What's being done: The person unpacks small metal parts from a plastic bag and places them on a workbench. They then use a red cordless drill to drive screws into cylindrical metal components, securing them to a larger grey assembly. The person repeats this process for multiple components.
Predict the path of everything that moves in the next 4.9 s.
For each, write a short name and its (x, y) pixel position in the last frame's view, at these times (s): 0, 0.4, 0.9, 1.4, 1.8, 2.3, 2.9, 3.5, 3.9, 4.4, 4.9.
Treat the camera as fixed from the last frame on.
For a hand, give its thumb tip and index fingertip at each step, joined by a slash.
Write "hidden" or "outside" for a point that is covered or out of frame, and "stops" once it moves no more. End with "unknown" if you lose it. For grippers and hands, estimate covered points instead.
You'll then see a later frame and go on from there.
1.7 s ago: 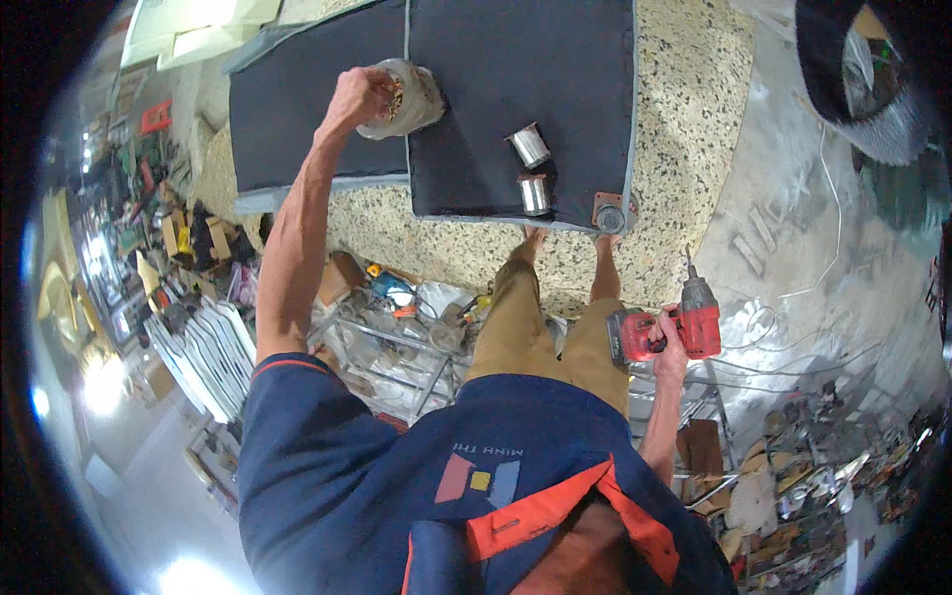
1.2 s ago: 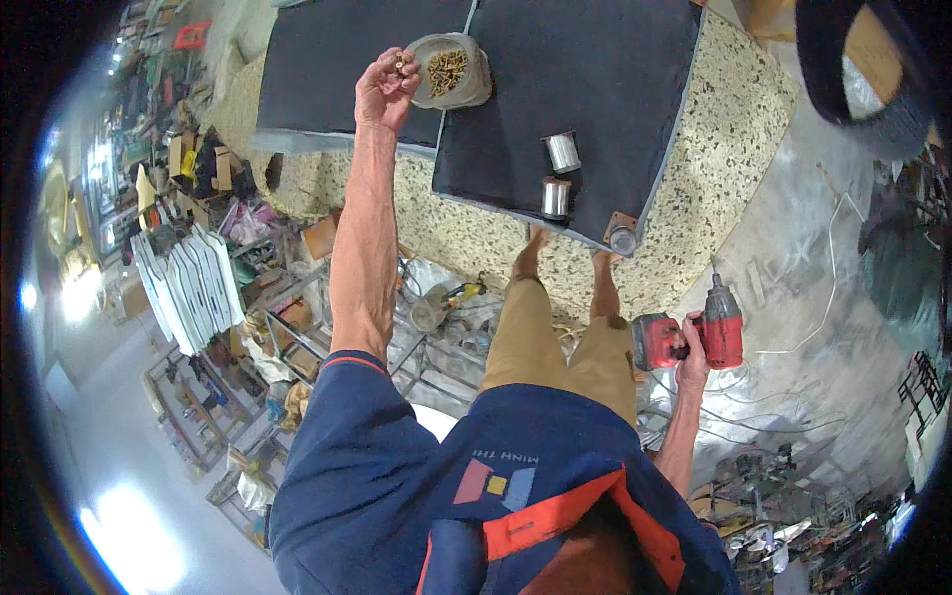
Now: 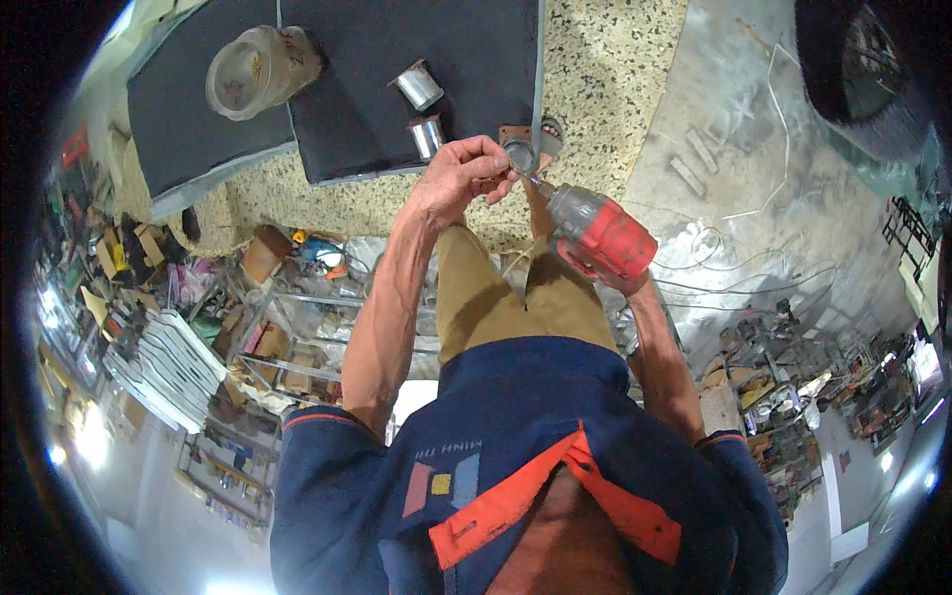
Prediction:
red cordless drill: (602, 238) (602, 243) (587, 189) (575, 171) (578, 165) (584, 156) (588, 151) (581, 254) (548, 268) (519, 245) (512, 238)
handful of brass screws: (501, 171) (501, 178) hidden hidden hidden hidden hidden (489, 197) (483, 206) (505, 189) (503, 187)
left hand: (505, 159)/(504, 163) (508, 172)/(504, 176) (525, 132)/(537, 129) (517, 133)/(532, 129) (514, 123)/(524, 120) (457, 176)/(470, 172) (474, 215)/(470, 214) (480, 181)/(492, 186) (482, 186)/(491, 195) (511, 166)/(519, 177) (510, 170)/(518, 176)
right hand: (568, 250)/(572, 230) (568, 250)/(573, 224) (572, 209)/(578, 194) (565, 195)/(577, 181) (568, 186)/(578, 176) (574, 182)/(579, 164) (580, 180)/(583, 159) (551, 265)/(553, 244) (526, 280)/(531, 254) (503, 261)/(521, 241) (496, 251)/(513, 237)

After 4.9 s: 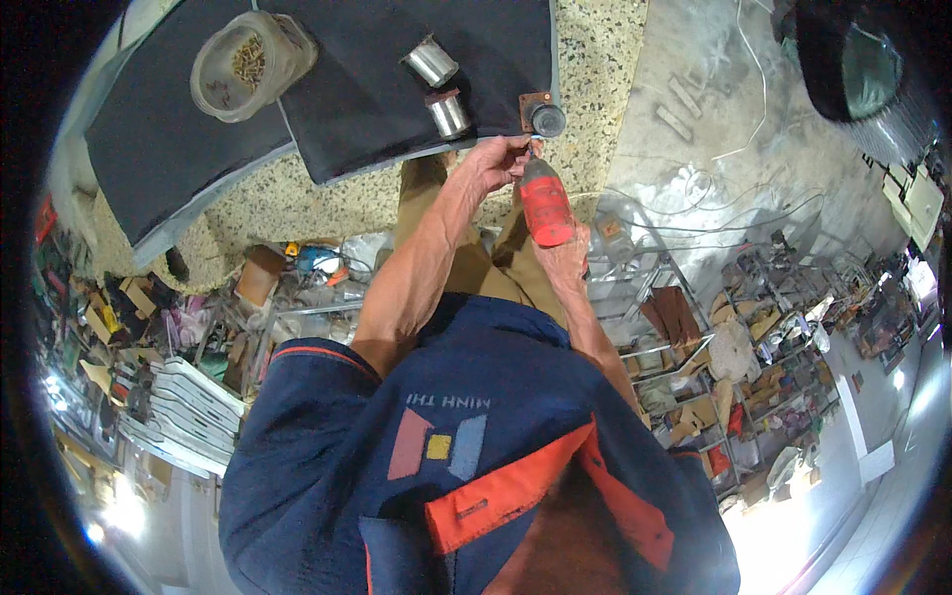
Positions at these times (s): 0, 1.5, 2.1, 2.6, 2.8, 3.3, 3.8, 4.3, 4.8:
red cordless drill: (544, 205) (547, 180) (550, 179) (549, 178) (547, 174) (539, 173) (514, 175) (540, 195) (602, 145)
left hand: (528, 138)/(537, 144) (524, 133)/(536, 135) (524, 133)/(536, 135) (524, 131)/(533, 132) (523, 131)/(533, 130) (518, 133)/(537, 133) (496, 127)/(508, 137) (467, 135)/(475, 143) (478, 109)/(480, 108)
right hand: (531, 221)/(545, 205) (538, 193)/(545, 196) (541, 192)/(549, 194) (539, 192)/(546, 195) (536, 190)/(547, 191) (529, 188)/(550, 183) (525, 197)/(533, 195) (526, 222)/(533, 201) (579, 173)/(581, 149)

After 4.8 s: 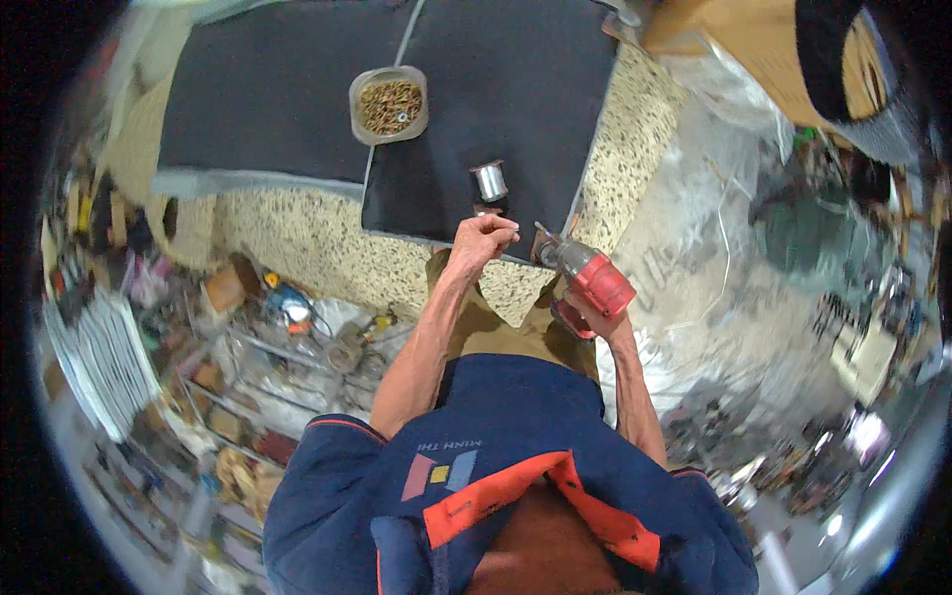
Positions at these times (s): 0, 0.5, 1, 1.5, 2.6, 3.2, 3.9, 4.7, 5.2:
red cordless drill: (589, 280) (605, 250) (600, 253) (598, 257) (584, 226) (582, 226) (580, 218) (628, 219) (692, 213)
handful of brass screws: hidden (527, 245) (531, 251) (536, 245) hidden hidden hidden hidden (617, 176)
left hand: (514, 229)/(515, 229) (516, 229)/(518, 227) (524, 230)/(528, 232) (528, 229)/(528, 233) (529, 243)/(542, 228) (516, 256)/(525, 263) (517, 255)/(528, 265) (498, 257)/(495, 249) (612, 160)/(609, 153)
right hand: (567, 296)/(574, 279) (604, 265)/(594, 248) (598, 270)/(601, 261) (595, 274)/(594, 260) (597, 243)/(592, 234) (592, 240)/(587, 230) (592, 232)/(589, 224) (615, 241)/(618, 237) (675, 234)/(675, 227)

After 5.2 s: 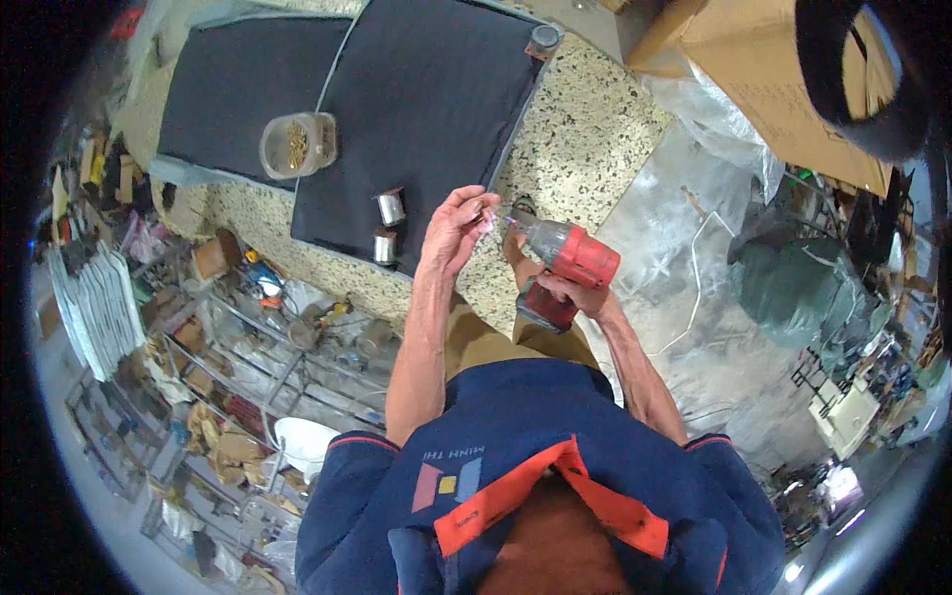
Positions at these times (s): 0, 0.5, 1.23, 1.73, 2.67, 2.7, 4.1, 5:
red cordless drill: (568, 260) (608, 254) (634, 183) (647, 124) (640, 105) (641, 105) (644, 97) (608, 92)
handful of brass screws: (482, 217) (517, 199) (554, 117) (560, 59) (560, 55) (553, 65) hidden hidden
left hand: (476, 201)/(478, 192) (519, 174)/(520, 177) (548, 97)/(552, 105) (564, 43)/(562, 53) (546, 34)/(553, 43) (542, 39)/(547, 47) (544, 62)/(520, 46) (547, 64)/(524, 51)
right hand: (541, 281)/(545, 274) (579, 266)/(580, 253) (607, 201)/(609, 189) (622, 140)/(624, 115) (609, 116)/(611, 105) (608, 115)/(609, 104) (621, 107)/(621, 105) (588, 107)/(591, 104)

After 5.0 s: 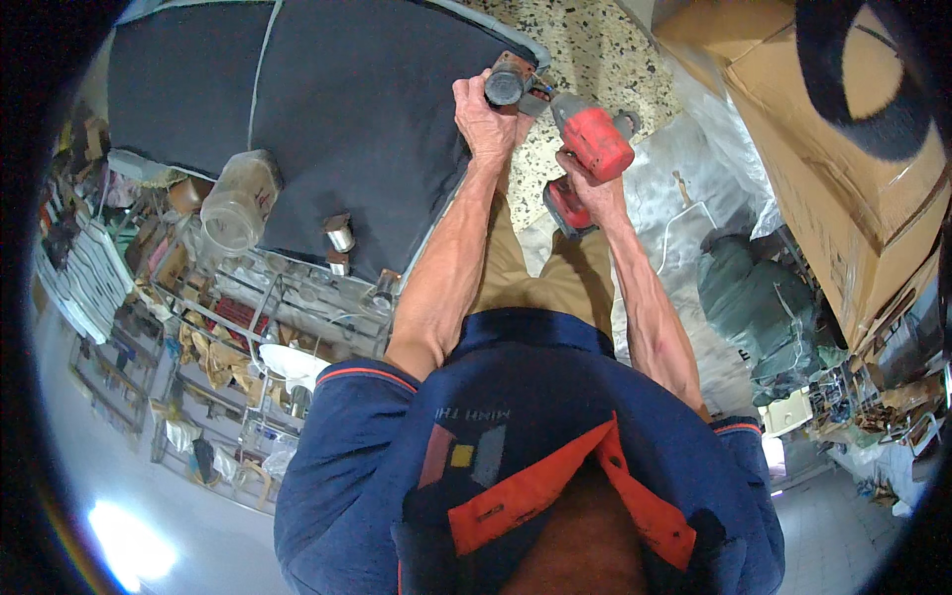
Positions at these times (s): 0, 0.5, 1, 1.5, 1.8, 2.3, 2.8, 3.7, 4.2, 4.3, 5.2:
red cordless drill: (591, 143) (589, 138) (573, 116) (582, 111) (597, 122) (594, 174) (572, 181) (530, 169) (505, 144) (505, 143) (494, 132)
left hand: (520, 91)/(491, 72) (530, 94)/(492, 75) (509, 95)/(492, 75) (511, 98)/(496, 76) (524, 103)/(492, 76) (476, 142)/(475, 132) (463, 125)/(477, 130) (498, 95)/(502, 101) (489, 89)/(494, 94) (488, 88)/(494, 92) (487, 103)/(482, 83)
right hand: (556, 162)/(565, 150) (559, 157)/(567, 139) (560, 139)/(570, 125) (564, 127)/(571, 112) (567, 143)/(574, 136) (566, 200)/(570, 194) (545, 203)/(548, 192) (523, 184)/(541, 166) (500, 170)/(528, 153) (499, 168)/(527, 152) (495, 155)/(521, 147)

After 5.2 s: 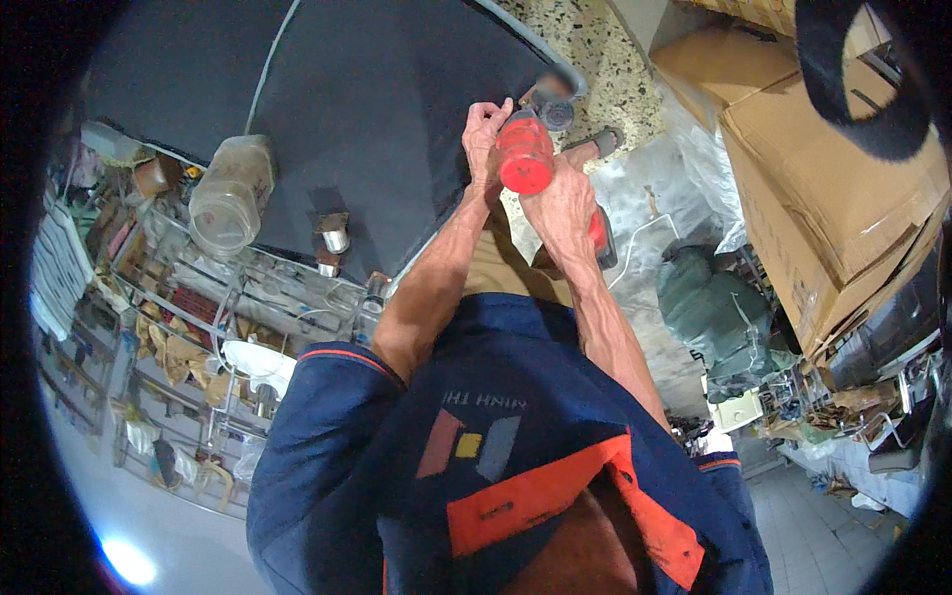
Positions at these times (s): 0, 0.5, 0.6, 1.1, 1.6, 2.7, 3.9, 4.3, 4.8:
red cordless drill: (525, 153) (518, 154) (522, 156) (514, 163) (513, 165) (519, 158) (546, 166) (542, 196) (555, 205)
left hand: (512, 120)/(512, 99) (462, 106)/(501, 105) (478, 110)/(509, 114) (474, 130)/(502, 124) (477, 128)/(505, 123) (482, 114)/(504, 112) (487, 148)/(479, 122) (236, 195)/(230, 185) (252, 154)/(251, 139)
right hand: (525, 176)/(549, 170) (519, 180)/(546, 170) (519, 183)/(546, 172) (515, 195)/(541, 174) (509, 193)/(537, 176) (518, 185)/(542, 169) (534, 182)/(527, 167) (517, 221)/(519, 201) (530, 224)/(537, 204)

